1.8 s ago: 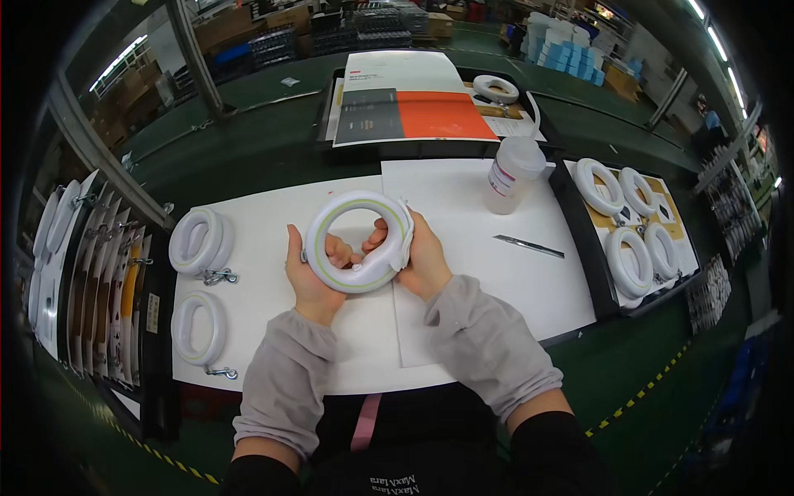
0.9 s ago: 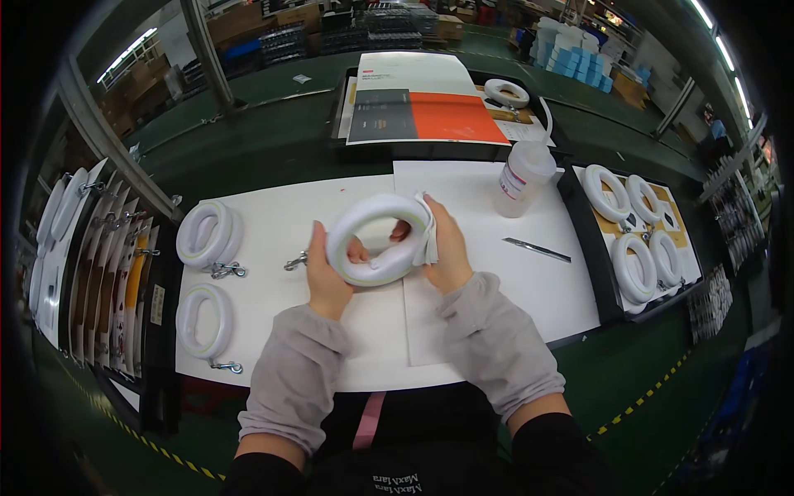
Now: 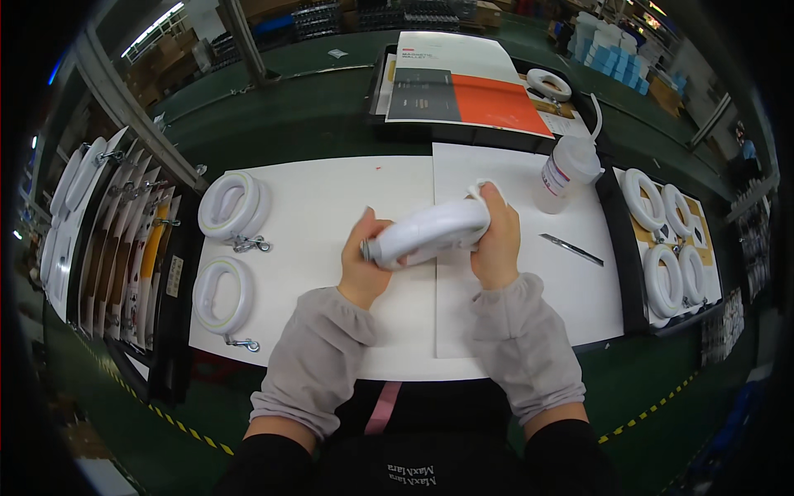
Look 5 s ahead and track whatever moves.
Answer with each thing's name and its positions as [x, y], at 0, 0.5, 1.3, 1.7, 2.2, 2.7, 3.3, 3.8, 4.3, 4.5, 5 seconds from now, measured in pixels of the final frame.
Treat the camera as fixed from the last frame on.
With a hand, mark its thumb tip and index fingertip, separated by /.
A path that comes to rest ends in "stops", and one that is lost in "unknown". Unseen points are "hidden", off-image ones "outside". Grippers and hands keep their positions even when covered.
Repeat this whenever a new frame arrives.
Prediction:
white ring-shaped leash with metal clip: [429, 233] [429, 245] [416, 217] [408, 233] [437, 236] [397, 195] [736, 231] [701, 213] stops
white ring-shaped leash with metal clip: [223, 295] [223, 295] [223, 295] [223, 295] [223, 295] [223, 295] [223, 295] [223, 295] [223, 297] [223, 298] [423, 225]
small white wiping cloth: [479, 196] [449, 217] [466, 201] [395, 261] [469, 220] [432, 229] hidden hidden hidden [712, 220] [466, 194]
left hand: [352, 206]/[400, 231] [396, 240]/[402, 251] [345, 192]/[401, 185] [352, 190]/[427, 197] [433, 268]/[432, 199] [389, 207]/[369, 188] [408, 233]/[401, 205] [406, 263]/[405, 238] [249, 272]/[249, 241] [208, 335]/[217, 314] [417, 266]/[409, 240]
right hand: [490, 186]/[467, 195] [446, 218]/[448, 193] [466, 192]/[453, 172] [392, 265]/[382, 219] [473, 184]/[456, 201] [418, 218]/[432, 206] [701, 234]/[695, 229] [687, 231]/[688, 229] [710, 239]/[703, 244] [715, 227]/[709, 222] [485, 179]/[466, 157]

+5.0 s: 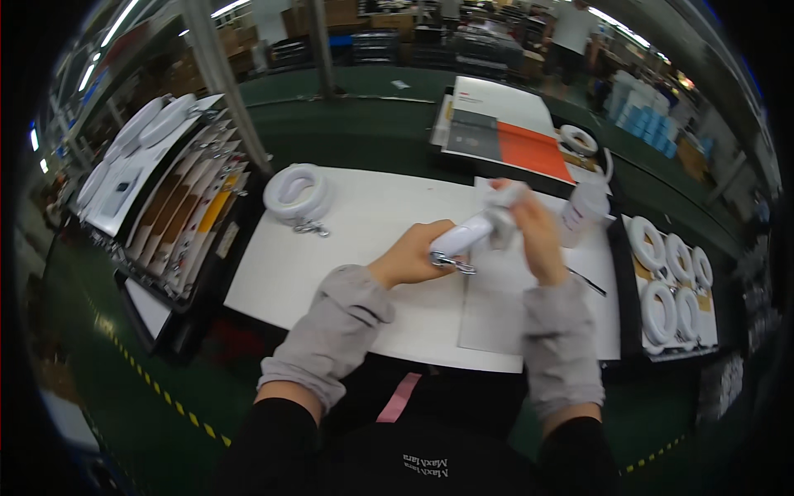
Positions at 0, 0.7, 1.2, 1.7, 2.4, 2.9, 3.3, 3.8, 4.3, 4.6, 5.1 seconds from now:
white ring-shaped leash with metal clip: [465, 236] [463, 232] [472, 239] [475, 264] [450, 223] [463, 243] [468, 248] [491, 250] [481, 251] [460, 246] [479, 260]
small white wiping cloth: [502, 216] [498, 241] [495, 256] [488, 219] [468, 232] [516, 219] [503, 230] [510, 222] [510, 229] [506, 228] [500, 227]
left hand: [456, 267]/[452, 246] [448, 252]/[467, 262] [426, 233]/[451, 263] [442, 222]/[479, 250] [406, 211]/[422, 234] [421, 208]/[438, 240] [431, 226]/[448, 248] [452, 247]/[470, 265] [442, 219]/[469, 228] [419, 206]/[468, 219] [477, 249]/[485, 222]
right hand: [518, 206]/[506, 188] [454, 247]/[455, 229] [499, 222]/[477, 220] [489, 223]/[482, 225] [465, 231]/[487, 201] [497, 223]/[490, 206] [511, 218]/[487, 219] [513, 221]/[496, 224] [524, 222]/[504, 216] [441, 266]/[442, 231] [505, 216]/[493, 230]

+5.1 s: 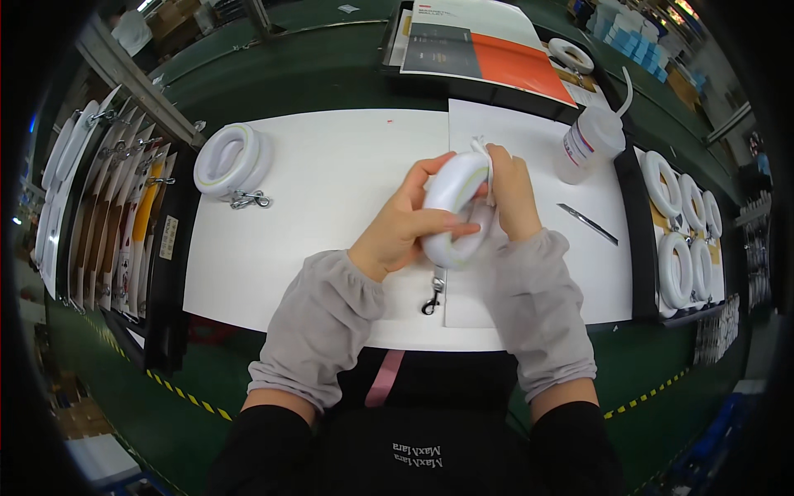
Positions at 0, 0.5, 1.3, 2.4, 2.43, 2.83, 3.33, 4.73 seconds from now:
white ring-shaped leash with metal clip: [458, 208] [430, 173] [429, 157] [449, 172] [459, 174] [694, 260] [728, 300] [749, 281]
small white wiping cloth: [483, 161] [525, 155] [445, 206] hidden hidden hidden hidden hidden
orange, grey and white printed sheet: [478, 43] [478, 43] [478, 43] [478, 43] [478, 43] [478, 43] [478, 43] [652, 12]
left hand: [452, 205]/[461, 159] [385, 154]/[417, 146] [428, 173]/[398, 141] [439, 172]/[423, 151] [441, 178]/[430, 154] [418, 179]/[422, 173] [425, 190]/[427, 192] [620, 55]/[640, 51]
right hand: [488, 147]/[474, 165] [536, 139]/[506, 136] [453, 187]/[431, 185] [466, 212]/[477, 202] [480, 211]/[490, 201] [699, 282]/[706, 268] [716, 280]/[714, 280] [603, 317]/[613, 300]

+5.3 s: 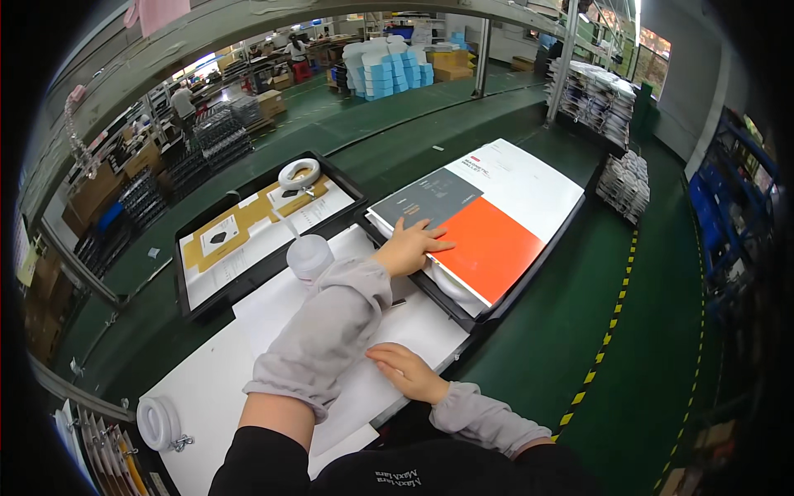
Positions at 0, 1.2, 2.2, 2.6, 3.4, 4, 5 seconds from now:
small white wiping cloth: hidden [306, 373] [222, 324] [243, 235] [257, 222] [246, 194] [255, 348]
left hand: [423, 261]/[454, 247] [290, 366]/[303, 351] [226, 323]/[229, 325] [235, 211]/[237, 217] [251, 200]/[250, 203] [235, 179]/[238, 179] [170, 446]/[162, 432]
right hand: [382, 366]/[370, 354] [297, 360]/[279, 353] [324, 274]/[347, 226] [316, 289]/[329, 242] [313, 286]/[326, 244] [313, 286]/[325, 242] [258, 335]/[256, 334]

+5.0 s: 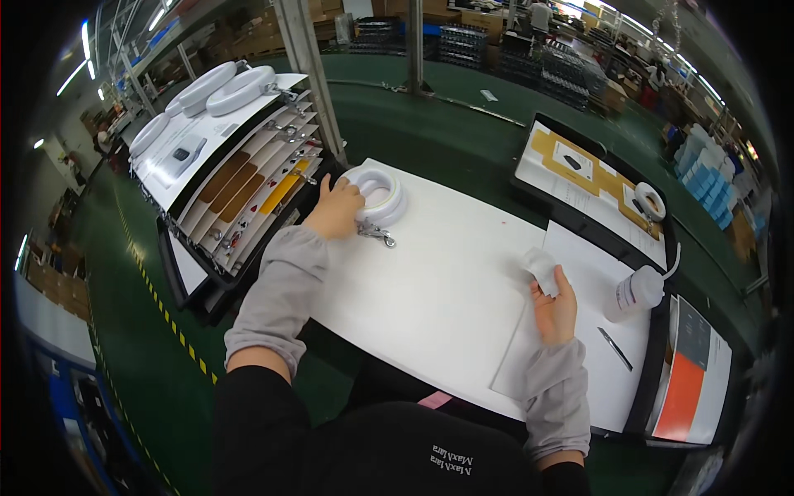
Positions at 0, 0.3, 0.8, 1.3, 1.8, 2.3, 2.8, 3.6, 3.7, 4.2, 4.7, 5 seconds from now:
white ring-shaped leash with metal clip: [373, 193] [483, 221] [535, 269] [517, 291] [531, 273] [543, 290] [525, 260] [534, 282] [535, 288] [528, 274] [549, 286] [528, 276]
small white wiping cloth: [541, 270] [559, 272] [520, 267] [526, 295] [530, 318] hidden hidden [536, 293] [552, 287] [515, 269] [580, 279] [546, 280]
left hand: [352, 219]/[363, 203] [464, 238]/[465, 227] [513, 299]/[517, 277] [506, 324]/[513, 314] [497, 303]/[491, 297] [502, 274]/[516, 295] [458, 241]/[495, 256] [492, 255]/[496, 290] [493, 257]/[493, 295] [478, 260]/[506, 286] [483, 246]/[517, 272] [492, 254]/[518, 265]
right hand: [560, 269]/[553, 263] [577, 273]/[570, 266] [521, 302]/[520, 277] [522, 287]/[521, 280] [539, 284]/[525, 286] [566, 277]/[554, 284] [476, 288]/[480, 256] [543, 287]/[544, 259] [538, 287]/[538, 265] [514, 275]/[522, 261] [578, 277]/[561, 288] [531, 282]/[521, 272]

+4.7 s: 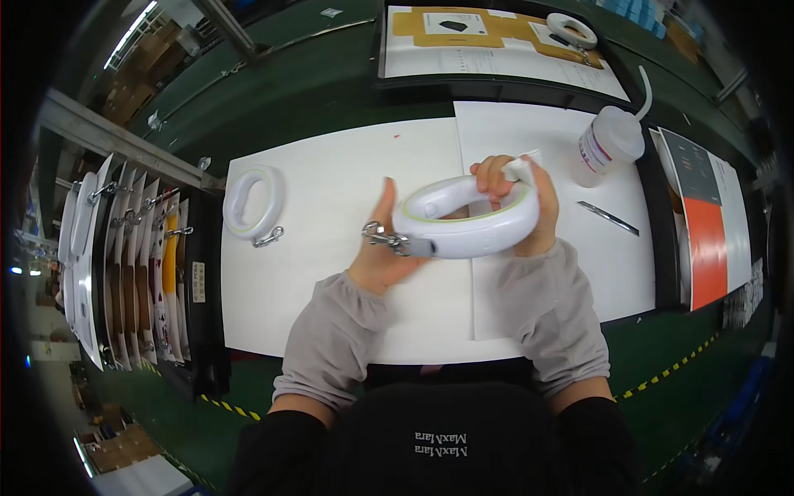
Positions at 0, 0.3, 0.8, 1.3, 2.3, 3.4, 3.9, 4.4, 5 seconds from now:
white ring-shaped leash with metal clip: [466, 217] [429, 217] [404, 220] [452, 232] [401, 196] [695, 178] [701, 178] stops
white ring-shaped leash with metal clip: [254, 202] [254, 202] [254, 202] [254, 202] [254, 202] [285, 185] [420, 192] [453, 222] [440, 234]
small white wiping cloth: [521, 166] [473, 189] [392, 235] [466, 168] [431, 225] hidden [492, 189] [482, 212] [476, 232]
left hand: [377, 184]/[439, 187] [390, 189]/[434, 181] [351, 184]/[437, 180] [439, 243]/[450, 178] [388, 215]/[344, 172] [269, 203]/[274, 194] [421, 221]/[414, 208] [441, 262]/[438, 244] [428, 278]/[423, 271]
right hand: [517, 163]/[499, 190] [453, 203]/[436, 193] [395, 238]/[395, 204] [469, 162]/[465, 181] [414, 223]/[406, 215] [708, 176]/[707, 189] [506, 164]/[470, 144] [465, 176]/[450, 179] [458, 183]/[428, 198]

